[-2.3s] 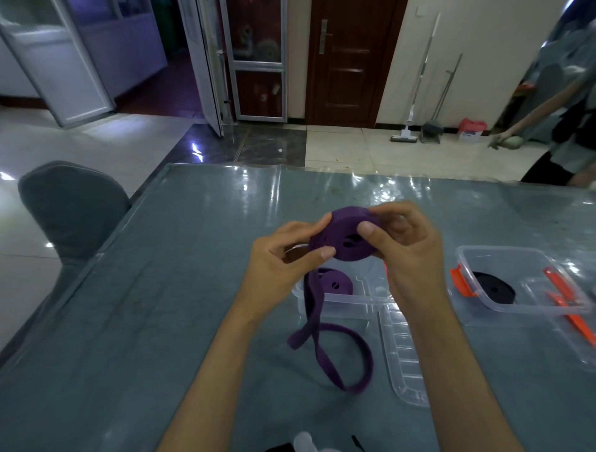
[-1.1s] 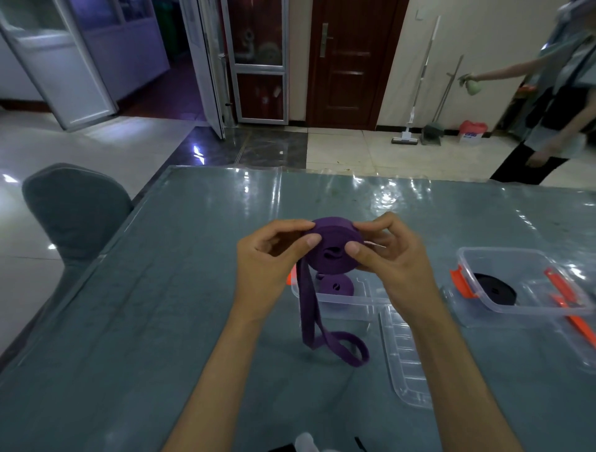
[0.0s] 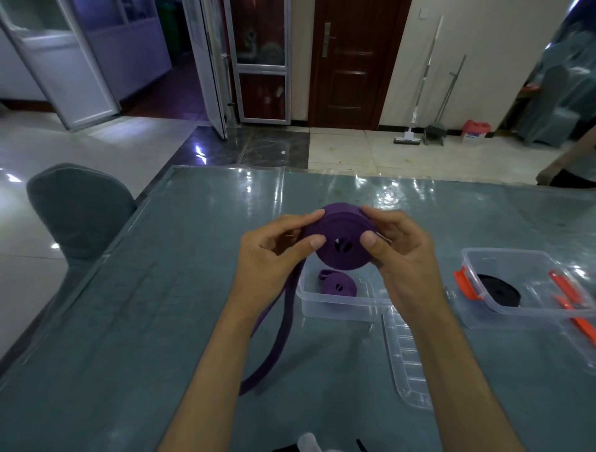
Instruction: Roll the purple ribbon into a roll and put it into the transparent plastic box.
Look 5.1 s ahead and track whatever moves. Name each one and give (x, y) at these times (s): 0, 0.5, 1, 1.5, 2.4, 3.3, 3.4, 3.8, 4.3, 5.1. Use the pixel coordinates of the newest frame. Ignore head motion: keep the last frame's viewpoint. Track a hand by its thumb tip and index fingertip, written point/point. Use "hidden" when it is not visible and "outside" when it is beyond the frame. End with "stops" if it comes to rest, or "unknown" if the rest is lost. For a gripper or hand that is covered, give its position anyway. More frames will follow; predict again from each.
purple ribbon: (343, 239) (344, 255) (347, 258) (345, 251) (347, 261) (346, 263) (341, 267) (335, 270) (344, 260) (347, 268)
left hand: (321, 237)/(320, 208) (326, 247)/(324, 226) (330, 249)/(327, 229) (326, 253)/(323, 226) (330, 251)/(326, 229) (322, 258)/(324, 235) (323, 253)/(321, 238) (328, 254)/(323, 238) (321, 254)/(320, 231) (326, 263)/(327, 239)
right hand: (363, 228)/(365, 204) (361, 232)/(366, 222) (356, 234)/(364, 227) (364, 239)/(373, 230) (359, 256)/(376, 242) (352, 258)/(366, 225) (346, 263)/(361, 235) (344, 272)/(363, 247) (352, 262)/(365, 214) (360, 261)/(370, 230)

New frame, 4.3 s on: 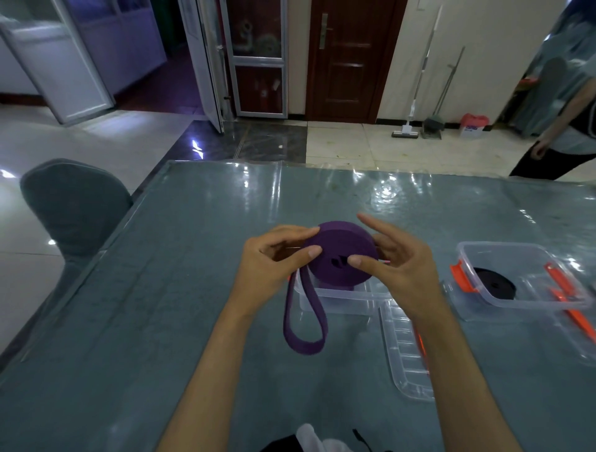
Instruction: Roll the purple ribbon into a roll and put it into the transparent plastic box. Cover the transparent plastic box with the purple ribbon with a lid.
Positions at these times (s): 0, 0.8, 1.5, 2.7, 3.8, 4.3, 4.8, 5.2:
purple ribbon: (341, 255) (344, 263) (347, 269) (345, 258) (339, 282) (337, 279) stops
left hand: (318, 250)/(317, 226) (323, 259)/(324, 234) (324, 256)/(313, 245) (321, 256)/(312, 258) (328, 267)/(325, 261) (325, 267)/(321, 261) (318, 319)/(323, 292) (315, 328)/(322, 285)
right hand: (348, 257)/(361, 209) (357, 256)/(367, 225) (357, 264)/(364, 229) (351, 253)/(361, 231) (348, 280)/(352, 282) (351, 273)/(353, 272) (420, 326)/(422, 314) (425, 346)/(434, 342)

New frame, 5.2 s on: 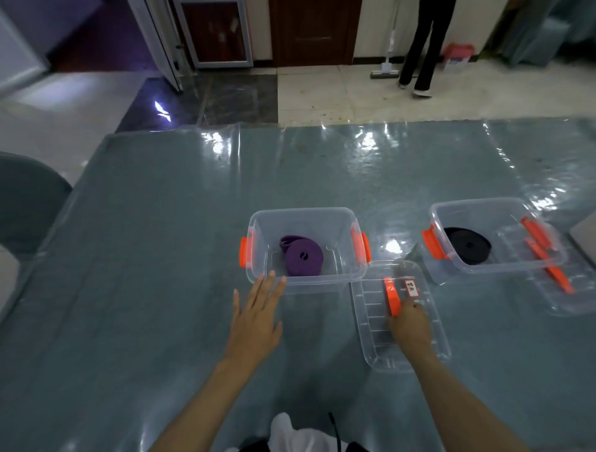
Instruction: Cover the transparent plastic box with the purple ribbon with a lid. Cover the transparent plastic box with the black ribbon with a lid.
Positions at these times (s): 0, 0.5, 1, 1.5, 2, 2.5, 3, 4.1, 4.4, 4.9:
clear lid with orange handle: (399, 313) (409, 336) (364, 260) (306, 241) stops
clear lid with orange handle: (549, 265) (549, 265) (549, 265) (549, 265) (549, 265) (549, 265) (549, 265) (540, 269) (566, 266) (522, 233)
left hand: (277, 318)/(278, 274) (278, 320)/(281, 274) (273, 317)/(275, 278) (269, 251)/(254, 230) (257, 250)/(245, 240) (268, 267)/(258, 248) (397, 310)/(395, 297) (511, 254)/(469, 218) (504, 259)/(463, 223) (477, 239)/(451, 230)
right hand: (396, 318)/(406, 312) (400, 349)/(410, 344) (363, 275)/(369, 255) (313, 250)/(307, 235) (353, 236)/(363, 232) (366, 256)/(370, 245) (471, 312)/(466, 304) (565, 268)/(570, 268) (589, 269)/outside (557, 242)/(550, 229)

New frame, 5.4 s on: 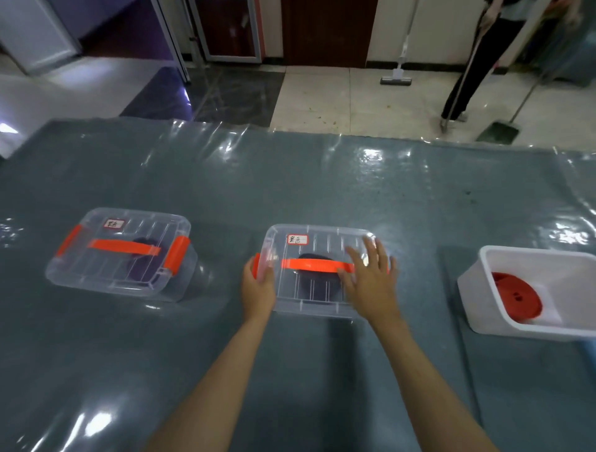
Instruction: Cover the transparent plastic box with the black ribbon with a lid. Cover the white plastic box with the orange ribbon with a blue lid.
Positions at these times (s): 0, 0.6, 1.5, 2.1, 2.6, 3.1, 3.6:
blue lid with orange handle: (591, 355) (591, 355) (591, 355) (591, 355) outside (560, 263) (515, 284)
left hand: (269, 267)/(260, 259) (264, 270)/(263, 252) (399, 388)/(404, 379) (534, 370)/(545, 326) (526, 371)/(542, 325) (532, 321)/(512, 307) (504, 299)/(496, 302)
right hand: (345, 268)/(352, 246) (376, 274)/(378, 262) (491, 401)/(485, 390) outside outside outside (588, 291)/(586, 288)

